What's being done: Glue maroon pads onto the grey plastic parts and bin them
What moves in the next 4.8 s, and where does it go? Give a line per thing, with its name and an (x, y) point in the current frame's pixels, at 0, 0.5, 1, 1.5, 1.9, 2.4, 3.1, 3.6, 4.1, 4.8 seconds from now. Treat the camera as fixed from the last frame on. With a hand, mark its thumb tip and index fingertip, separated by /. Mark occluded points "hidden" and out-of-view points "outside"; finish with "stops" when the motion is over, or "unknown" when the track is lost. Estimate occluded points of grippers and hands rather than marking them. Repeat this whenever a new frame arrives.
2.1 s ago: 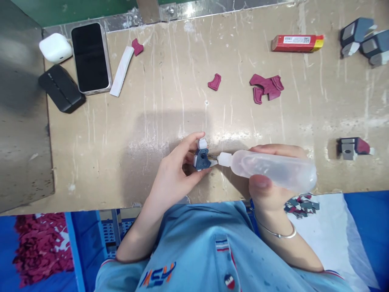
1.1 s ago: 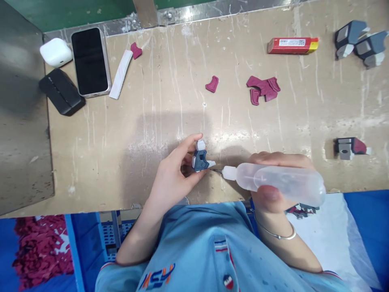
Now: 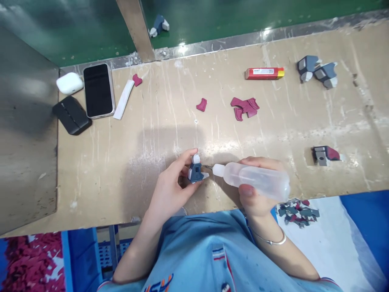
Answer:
translucent glue bottle: (254, 178) (307, 132) (324, 128) stops
grey and white plastic part: (196, 170) (192, 170) (193, 171) (195, 168) (193, 168) (190, 170) (198, 167) (206, 174) (205, 176) (207, 194)
maroon pad: (252, 104) (252, 104) (251, 104) (250, 132) (193, 170) (190, 173) (196, 168) (202, 181) (203, 178) (202, 186)
left hand: (201, 179)/(198, 151) (196, 177)/(191, 151) (195, 177)/(192, 151) (200, 178)/(192, 149) (195, 181)/(194, 150) (194, 182)/(192, 149) (196, 172)/(191, 159) (204, 183)/(197, 168) (212, 199)/(196, 160) (212, 201)/(197, 189)
right hand: (237, 184)/(238, 164) (329, 123)/(295, 137) (255, 114)/(242, 99) (240, 135)/(241, 134) (204, 187)/(191, 190) (198, 186)/(192, 189) (200, 178)/(208, 179) (200, 179)/(223, 153) (203, 177)/(205, 170) (199, 196)/(203, 192)

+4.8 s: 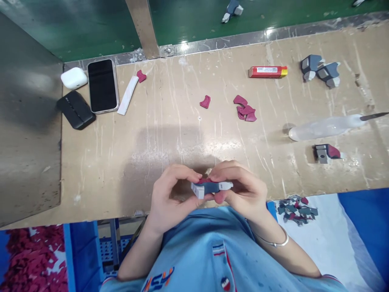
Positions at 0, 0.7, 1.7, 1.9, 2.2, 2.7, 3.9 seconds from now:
grey and white plastic part: (210, 187) (225, 195) (139, 171) (117, 171) (117, 163) (116, 154) (250, 177)
maroon pad: (206, 179) (209, 188) hidden hidden hidden hidden (240, 173)
grey and white plastic part: (292, 3) (292, 3) (292, 3) (292, 3) (292, 3) (247, 20) (176, 109)
left hand: (215, 194)/(201, 183) (230, 213)/(191, 182) (158, 172)/(117, 166) (136, 169)/(110, 165) unknown
right hand: (203, 190)/(206, 186) (215, 208)/(214, 194) (200, 39)/(193, 49) (194, 16)/(191, 19) (154, 38)/(154, 25) (237, 15)/(251, 2) (248, 178)/(254, 173)

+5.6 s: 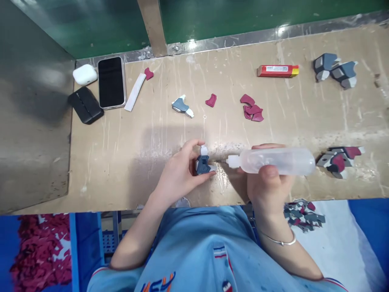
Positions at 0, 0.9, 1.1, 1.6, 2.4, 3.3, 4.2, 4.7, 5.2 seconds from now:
translucent glue bottle: (275, 161) (255, 178) (266, 179) (273, 173) (343, 126) (342, 131) stops
grey and white plastic part: (204, 162) (204, 163) (203, 164) (203, 164) (201, 166) (196, 162) (198, 159) stops
maroon pad: (211, 101) (211, 101) (211, 101) (211, 101) (211, 101) (206, 127) (196, 158) (193, 159) (193, 161)
left hand: (211, 172)/(204, 145) (204, 175)/(205, 146) (205, 174)/(205, 145) (209, 172)/(205, 146) (209, 173)/(206, 145) (206, 168)/(196, 143) (201, 169)/(193, 139) (204, 163)/(200, 135) (204, 165)/(203, 139)
right hand: (260, 165)/(249, 151) (233, 190)/(236, 164) (243, 186)/(247, 162) (250, 181)/(252, 156) (350, 124)/(341, 118) (206, 127)/(199, 131) (209, 167)/(190, 161) (208, 171)/(195, 160) (207, 169)/(198, 166)

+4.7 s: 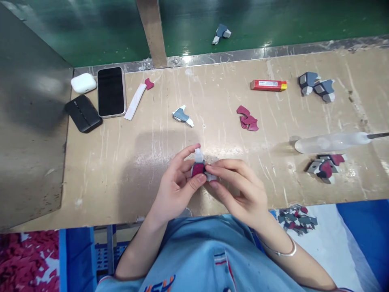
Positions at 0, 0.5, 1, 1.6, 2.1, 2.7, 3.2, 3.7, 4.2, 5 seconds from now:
grey and white plastic part: (199, 166) (199, 168) (202, 171) (217, 173) (220, 172) (214, 173) (220, 184) (223, 196) (277, 172) (305, 169)
maroon pad: (198, 170) (197, 171) (199, 174) (215, 179) (215, 179) (214, 177) (217, 181) (219, 188) (259, 179) (305, 169)
grey and white plastic part: outside outside outside outside outside outside outside outside outside (271, 21)
left hand: (209, 173)/(203, 146) (208, 175)/(206, 149) (211, 177)/(202, 163) (215, 180)/(189, 164) (215, 179)/(189, 175) (212, 173)/(196, 168) (210, 185)/(214, 187) (223, 197)/(218, 188) (223, 169)/(217, 150) (259, 41)/(253, 25)
right hand: (212, 180)/(199, 171) (210, 179)/(202, 176) (209, 184)/(210, 175) (209, 177)/(211, 170) (214, 175)/(211, 168) (213, 182)/(210, 166) (223, 195)/(219, 179) (224, 209)/(224, 194) (289, 178)/(279, 175) (320, 182)/(323, 173)

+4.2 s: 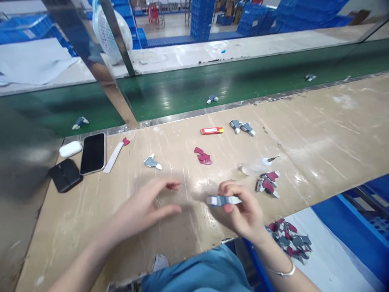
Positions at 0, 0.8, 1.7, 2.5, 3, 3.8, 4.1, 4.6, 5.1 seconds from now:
translucent glue bottle: (255, 166) (255, 166) (258, 166) (216, 202) (207, 211) (210, 220) (212, 219) (209, 214) (250, 166)
grey and white plastic part: (222, 200) (253, 193) hidden (264, 192) stops
maroon pad: (218, 209) (255, 192) hidden (266, 191) stops
grey and white plastic part: (212, 99) (203, 99) (173, 170) (161, 214) (164, 213) (163, 214) (163, 214) (165, 214) (166, 213)
left hand: (182, 206)/(180, 189) (202, 107)/(197, 99) (168, 174)/(158, 175) (173, 222)/(167, 193) (173, 225)/(169, 193) stops
right hand: (224, 206)/(221, 203) (269, 201)/(265, 193) (286, 166)/(253, 161) (198, 213)/(196, 196) (184, 222)/(186, 201) (188, 229)/(190, 206) (188, 230)/(190, 205) (187, 225)/(190, 202) (253, 166)/(247, 161)

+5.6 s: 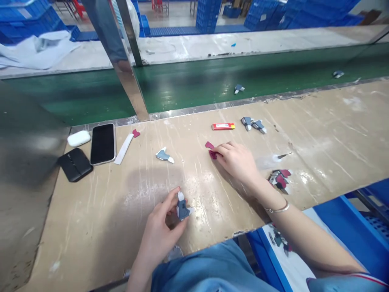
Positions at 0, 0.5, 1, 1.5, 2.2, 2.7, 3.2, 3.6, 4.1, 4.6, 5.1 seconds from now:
grey and white plastic part: (183, 208) (187, 202) (184, 201) (186, 202) (183, 205) (184, 205) (193, 204) (195, 207) (198, 214) (196, 207) (198, 205)
maroon pad: (215, 152) (190, 197) (183, 201) (185, 202) (182, 207) (182, 207) (191, 211) (193, 211) (195, 211) (197, 211) (199, 203)
left hand: (182, 216)/(179, 188) (189, 212)/(183, 184) (185, 214)/(181, 183) (186, 213)/(183, 184) (187, 212)/(179, 186) (186, 210)/(181, 187) (193, 212)/(185, 198) (195, 213)/(195, 206) (204, 218)/(195, 212) (201, 212)/(194, 201) (205, 232)/(184, 183)
right hand: (217, 151)/(211, 154) (199, 204)/(186, 204) (191, 210)/(183, 213) (194, 210)/(184, 213) (190, 213)/(195, 201) (189, 216)/(198, 210) (194, 209)/(203, 192) (198, 210)/(202, 190) (201, 214)/(195, 203) (195, 213)/(196, 207) (203, 204)/(198, 202)

